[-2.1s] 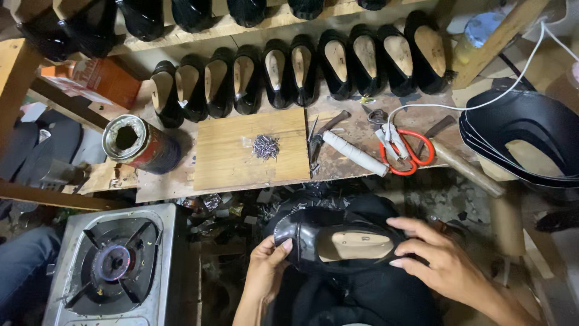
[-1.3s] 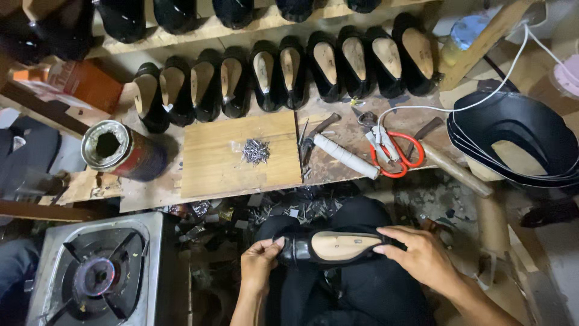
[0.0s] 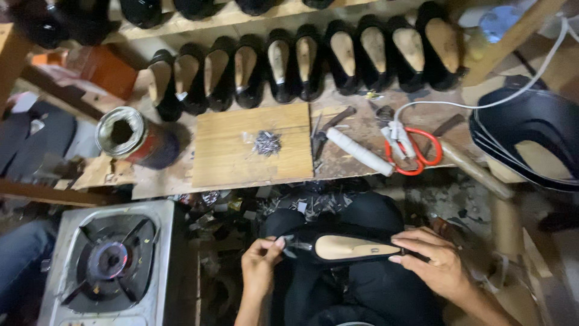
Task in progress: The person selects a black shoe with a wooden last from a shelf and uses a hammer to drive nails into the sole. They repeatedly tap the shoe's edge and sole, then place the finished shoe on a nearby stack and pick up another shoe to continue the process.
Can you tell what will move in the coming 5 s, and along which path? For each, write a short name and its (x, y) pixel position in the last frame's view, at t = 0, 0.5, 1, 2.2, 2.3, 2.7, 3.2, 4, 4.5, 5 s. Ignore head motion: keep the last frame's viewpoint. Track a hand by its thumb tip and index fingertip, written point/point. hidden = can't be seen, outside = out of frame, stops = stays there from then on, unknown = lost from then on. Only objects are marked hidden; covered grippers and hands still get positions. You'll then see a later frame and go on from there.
black shoe on a wooden last: (344, 246) (340, 246) (341, 247) (349, 231) (351, 227) (361, 226) (352, 268) (340, 272) (341, 280) (338, 276)
pincers with white-wrapped handles: (394, 132) (394, 132) (394, 132) (394, 132) (394, 132) (394, 132) (394, 132) (394, 132) (394, 132) (418, 126)
left hand: (280, 242)/(278, 247) (276, 250)/(274, 252) (278, 250)/(276, 252) (285, 237)/(286, 242) (294, 234)/(292, 239) (315, 241)/(311, 252) (337, 255)/(332, 230) (334, 250)/(332, 235) (335, 253)/(331, 236) (330, 249)/(326, 232)
right hand: (397, 260)/(394, 240) (397, 251)/(391, 229) (402, 256)/(397, 233) (409, 221)/(409, 199) (401, 223)/(410, 203) (336, 262)/(335, 242) (351, 260)/(348, 234) (338, 258)/(333, 243) (391, 129)/(392, 112) (424, 120)/(420, 111)

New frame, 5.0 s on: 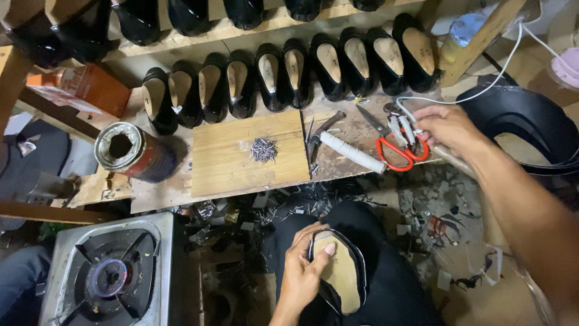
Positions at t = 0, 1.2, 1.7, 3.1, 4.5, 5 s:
black shoe on a wooden last: (340, 272) (356, 278) (380, 287) (354, 275) (348, 280) (347, 272)
pincers with white-wrapped handles: (403, 125) (405, 243) (427, 295) (372, 262) (366, 260) (410, 296)
left hand: (331, 246)/(325, 230) (356, 264)/(347, 241) (388, 293)/(379, 266) (343, 249)/(349, 228) (336, 252)/(340, 229) (336, 255)/(335, 226)
right hand: (408, 119)/(403, 112) (410, 259)/(403, 256) (430, 304)/(430, 310) (371, 271)/(374, 267) (364, 266)/(371, 271) (386, 287)/(383, 274)

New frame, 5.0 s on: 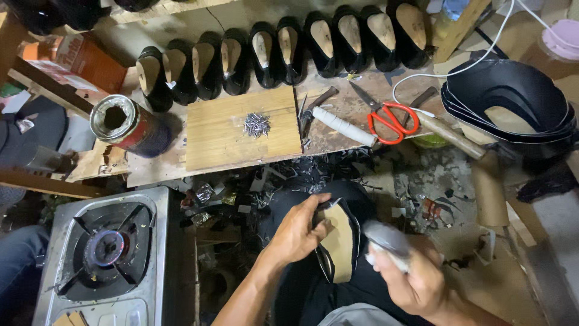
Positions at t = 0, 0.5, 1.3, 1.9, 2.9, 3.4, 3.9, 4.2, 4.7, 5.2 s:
black shoe on a wooden last: (337, 241) (333, 242) (328, 195) (319, 199) (313, 249) (341, 260) (341, 261) (346, 262) (346, 259) (325, 209)
pincers with white-wrapped handles: (391, 248) (351, 237) (392, 280) (392, 280) (392, 280) (392, 280) (392, 280) (392, 280) (392, 280) (396, 282)
left hand: (326, 225)/(327, 198) (320, 226)/(322, 197) (274, 195)/(288, 177) (279, 200)/(285, 191) (293, 234)/(303, 221) (313, 251)/(315, 244) (304, 250)/(308, 253) (307, 247)/(337, 242) (313, 243)/(330, 222) (352, 229)/(342, 201)
right hand: (371, 247)/(369, 237) (348, 244)/(359, 248) (363, 227)/(370, 195) (358, 229)/(360, 198) (378, 255)/(368, 233) (374, 245)/(371, 241) (373, 243)/(372, 240) (377, 245)/(374, 241) (368, 240)/(359, 229) (399, 304)/(396, 270)

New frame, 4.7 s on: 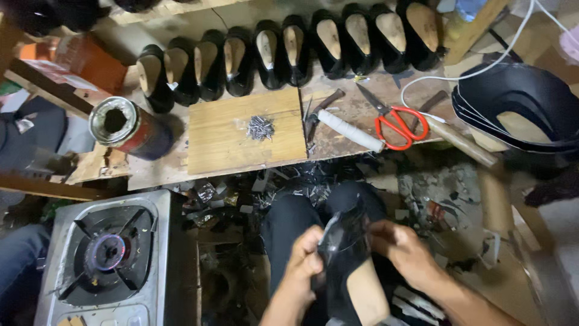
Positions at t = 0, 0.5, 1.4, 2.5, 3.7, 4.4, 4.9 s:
black shoe on a wooden last: (353, 270) (330, 216) (322, 228) (321, 227) (337, 198) (331, 215) (332, 222)
pincers with white-wrapped handles: (414, 303) (404, 295) (380, 211) (379, 219) (401, 229) (325, 270) (326, 287)
left hand: (320, 257)/(337, 233) (358, 237)/(348, 209) (358, 238)/(348, 222) (355, 240)/(348, 219) (323, 194)/(306, 171) (305, 251)/(297, 236) (307, 262)/(303, 247)
right hand: (374, 250)/(365, 237) (404, 312)/(401, 277) (380, 220)/(377, 221) (371, 230)/(374, 238) (389, 235)/(376, 228) (336, 267)/(329, 259) (341, 274)/(338, 251)

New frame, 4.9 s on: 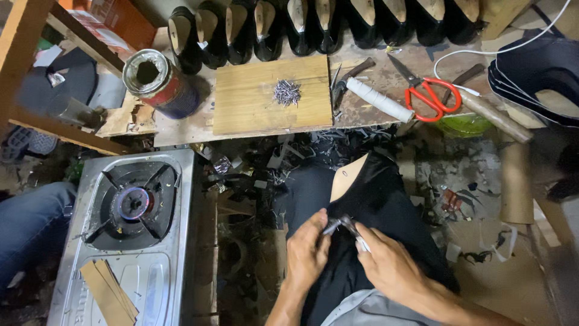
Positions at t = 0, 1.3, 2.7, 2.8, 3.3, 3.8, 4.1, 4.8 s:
black shoe on a wooden last: (355, 195) (356, 183) (352, 183) (352, 182) (354, 190) (362, 189) (360, 202) (353, 215)
pincers with white-wrapped handles: (358, 237) (359, 222) (350, 211) (359, 212) (424, 180) (416, 231) (400, 259) (404, 231)
left hand: (326, 232)/(324, 216) (331, 213)/(328, 194) (320, 206)/(319, 180) (321, 211)/(319, 184) (324, 210)/(319, 193) (320, 181)/(329, 171) (329, 188)/(334, 181) (340, 187)/(336, 166)
right hand: (360, 246)/(358, 224) (364, 229)/(359, 223) (346, 215)/(352, 215) (352, 216)/(355, 213) (415, 177)/(411, 178) (394, 230)/(410, 207) (387, 244)/(398, 228) (397, 236)/(393, 231)

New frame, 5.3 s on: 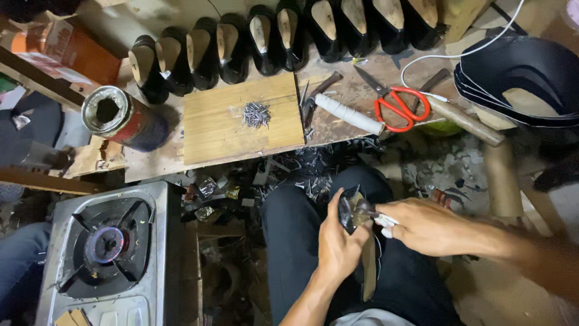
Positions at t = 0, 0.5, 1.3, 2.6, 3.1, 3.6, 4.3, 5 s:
black shoe on a wooden last: (358, 240) (363, 247) (366, 248) (373, 249) stops
pincers with white-wrapped handles: (382, 219) (383, 222) (387, 217) (401, 215) (402, 216) (409, 235) (401, 233) (395, 232)
left hand: (366, 223)/(342, 188) (362, 219)/(359, 189) (365, 218)/(361, 190) (369, 216)/(363, 192) (377, 219)/(370, 192) (374, 211)/(371, 194) (371, 211)/(368, 195) (369, 208)/(368, 195)
right hand: (388, 228)/(376, 218) (402, 237)/(382, 202) (415, 232)/(389, 202) (394, 225)/(394, 229) (423, 235)/(394, 202) (403, 239)/(397, 234) (396, 241)/(393, 235) (399, 242)/(392, 208)

